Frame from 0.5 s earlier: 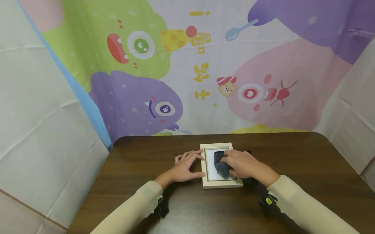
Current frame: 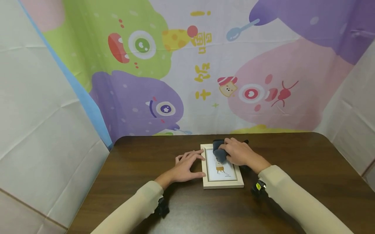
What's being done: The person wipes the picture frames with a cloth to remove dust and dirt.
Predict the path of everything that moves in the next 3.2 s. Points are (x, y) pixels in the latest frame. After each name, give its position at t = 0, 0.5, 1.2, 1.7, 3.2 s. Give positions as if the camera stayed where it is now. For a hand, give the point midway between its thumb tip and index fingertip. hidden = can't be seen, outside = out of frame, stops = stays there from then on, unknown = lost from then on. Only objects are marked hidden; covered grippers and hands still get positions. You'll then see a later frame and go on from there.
dark gray cloth: (221, 151) (221, 152) (224, 164) (239, 153) (250, 160)
right hand: (219, 152) (219, 152) (223, 164) (236, 151) (246, 163)

